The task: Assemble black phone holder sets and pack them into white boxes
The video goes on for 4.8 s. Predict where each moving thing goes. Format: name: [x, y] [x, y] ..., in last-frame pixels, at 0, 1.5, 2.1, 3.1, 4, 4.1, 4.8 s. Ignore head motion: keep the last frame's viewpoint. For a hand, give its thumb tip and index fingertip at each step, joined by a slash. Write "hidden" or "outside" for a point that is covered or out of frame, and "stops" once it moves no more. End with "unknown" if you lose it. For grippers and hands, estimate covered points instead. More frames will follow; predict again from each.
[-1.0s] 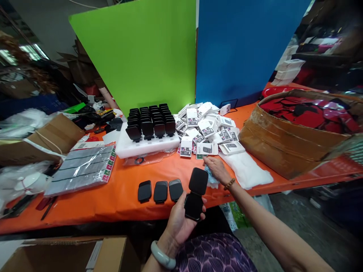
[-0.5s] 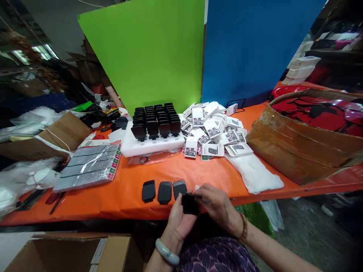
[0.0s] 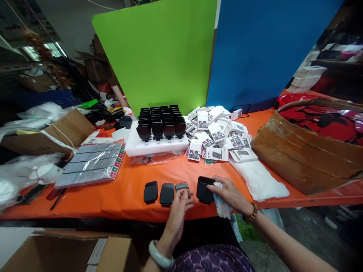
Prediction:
black folding phone holder: [205, 190] [197, 190] stops
black folding phone holder: hidden [139, 130] [182, 185] [207, 211] [208, 217] [204, 212] [196, 213]
light blue wiping cloth: [221, 202] [151, 133] [199, 167] [211, 178] [224, 188] [230, 193] [235, 197]
left hand: [189, 192]/[192, 192] [155, 156]/[152, 148] [176, 178]/[189, 182] [196, 196]/[208, 208] [198, 201]/[213, 213] [196, 199]/[210, 210] [188, 197]/[193, 201]
right hand: [206, 187]/[206, 188] [142, 125]/[144, 124] [188, 160]/[189, 159] [210, 159]/[212, 171] [213, 165]/[214, 177] [217, 168]/[216, 179] [207, 227]/[197, 222]

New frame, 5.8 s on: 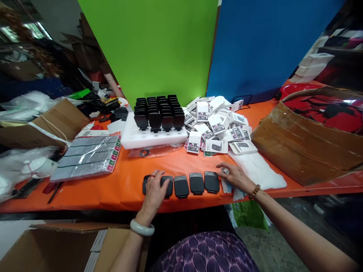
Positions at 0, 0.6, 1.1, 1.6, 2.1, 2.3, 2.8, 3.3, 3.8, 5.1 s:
black folding phone holder: [147, 184] [153, 182] [163, 183] stops
black folding phone holder: [167, 186] [167, 186] [178, 187] stops
black folding phone holder: [181, 186] [181, 186] [191, 185] stops
black folding phone holder: [196, 183] [196, 183] [204, 182] stops
black folding phone holder: [212, 181] [212, 182] [220, 181] stops
black folding phone holder: hidden hidden hidden hidden hidden [160, 121] [149, 120] [174, 184] [198, 213] hidden
light blue wiping cloth: [231, 187] hidden hidden hidden [178, 124] [164, 127] [168, 118] [192, 159] hidden [191, 192]
left hand: [168, 180]/[166, 173] [171, 196]/[163, 178] [182, 198]/[173, 179] [182, 198]/[172, 177] [177, 193]/[168, 175] [174, 195]/[165, 177] [154, 177]/[153, 170] [167, 176]/[181, 176] [191, 192]/[200, 188] unknown
right hand: [218, 172]/[216, 168] [215, 193]/[211, 175] [223, 193]/[217, 174] [225, 184]/[220, 168] [170, 120]/[171, 118] [155, 119]/[156, 116] [152, 110]/[158, 109] [182, 146]/[184, 148] [185, 184]/[177, 182] [170, 216]/[159, 201]

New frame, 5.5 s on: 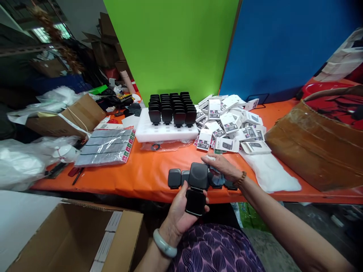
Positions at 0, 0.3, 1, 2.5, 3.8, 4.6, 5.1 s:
black folding phone holder: [197, 191] [197, 192] [180, 165] [173, 160] stops
black folding phone holder: hidden hidden hidden [186, 117] [194, 165] [194, 198] [195, 191]
light blue wiping cloth: [216, 178] [215, 176] [192, 158] [184, 114] [179, 178] [185, 178] [213, 182]
left hand: [187, 181]/[202, 187] [188, 181]/[200, 186] [170, 172]/[175, 171] [183, 176]/[178, 164] [185, 175]/[193, 170] [188, 179]/[199, 178] [187, 181]/[200, 188]
right hand: [199, 158]/[205, 166] [201, 175]/[207, 177] [185, 162]/[187, 161] [179, 114]/[182, 114] [185, 181]/[179, 169] [189, 170]/[184, 169] [203, 166]/[203, 170]

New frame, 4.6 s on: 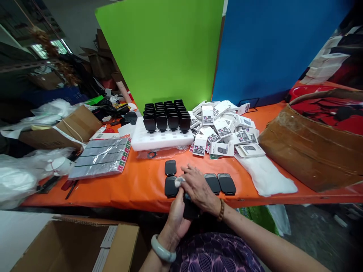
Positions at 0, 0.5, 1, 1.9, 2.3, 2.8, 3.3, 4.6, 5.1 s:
black folding phone holder: [191, 207] [191, 199] [183, 197] [189, 190] [191, 187] [184, 166] [181, 169] stops
black folding phone holder: hidden hidden hidden hidden hidden hidden hidden [192, 175] [207, 193]
light blue wiping cloth: [181, 186] [209, 189] [188, 193] [180, 187] [206, 196] [197, 170] [189, 140] [197, 161] [203, 166]
left hand: [184, 187]/[195, 186] [183, 189]/[197, 196] [177, 184]/[181, 187] [187, 187]/[193, 183] [184, 178]/[190, 186] [174, 176]/[174, 175] [185, 177]/[185, 170] [187, 167]/[197, 169] [199, 177]/[209, 183]
right hand: [184, 178]/[180, 177] [198, 173]/[199, 177] [188, 206]/[181, 202] [179, 193]/[175, 187] [198, 168]/[198, 184] [185, 160]/[194, 163] [187, 142]/[187, 142] [194, 162]/[190, 158] [198, 160]/[197, 163]

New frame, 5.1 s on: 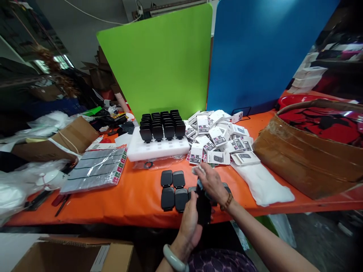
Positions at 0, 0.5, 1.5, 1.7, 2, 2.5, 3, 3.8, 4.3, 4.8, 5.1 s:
black folding phone holder: [203, 206] [200, 203] [190, 214] [195, 219] [204, 226] [196, 203] [190, 175] stops
black folding phone holder: hidden hidden hidden hidden hidden hidden hidden [167, 131] [171, 126] [187, 180] [194, 188]
light blue wiping cloth: [199, 177] [222, 197] [207, 208] [206, 210] [194, 193] [201, 187] [206, 183] [194, 148] [187, 125] [199, 160] [201, 165]
left hand: [195, 188]/[205, 194] [191, 193]/[203, 202] [188, 195]/[192, 195] unknown
right hand: [195, 170]/[193, 174] [205, 176]/[210, 186] [197, 199]/[193, 205] [181, 207]/[175, 204] [195, 185]/[194, 190] [205, 203]/[199, 203] [193, 174]/[194, 170] [170, 129]/[169, 126] [175, 118]/[176, 117] [191, 158]/[191, 156] [185, 181]/[180, 180]

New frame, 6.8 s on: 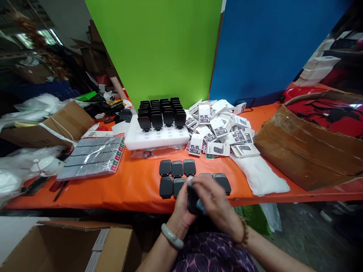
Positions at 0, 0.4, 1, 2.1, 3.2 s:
black folding phone holder: [194, 200] [210, 210] [208, 168] [198, 163] hidden
black folding phone holder: hidden hidden [179, 118] [175, 117] [201, 158]
light blue wiping cloth: [199, 201] [202, 179] [225, 185] hidden hidden
left hand: [190, 182]/[200, 181] [204, 184]/[208, 183] [197, 171]/[199, 173] [176, 148]/[174, 137] [192, 172]/[200, 172]
right hand: [198, 185]/[190, 183] [205, 170]/[205, 176] [213, 169]/[212, 170] [180, 118]/[178, 116] [189, 171]/[184, 168]

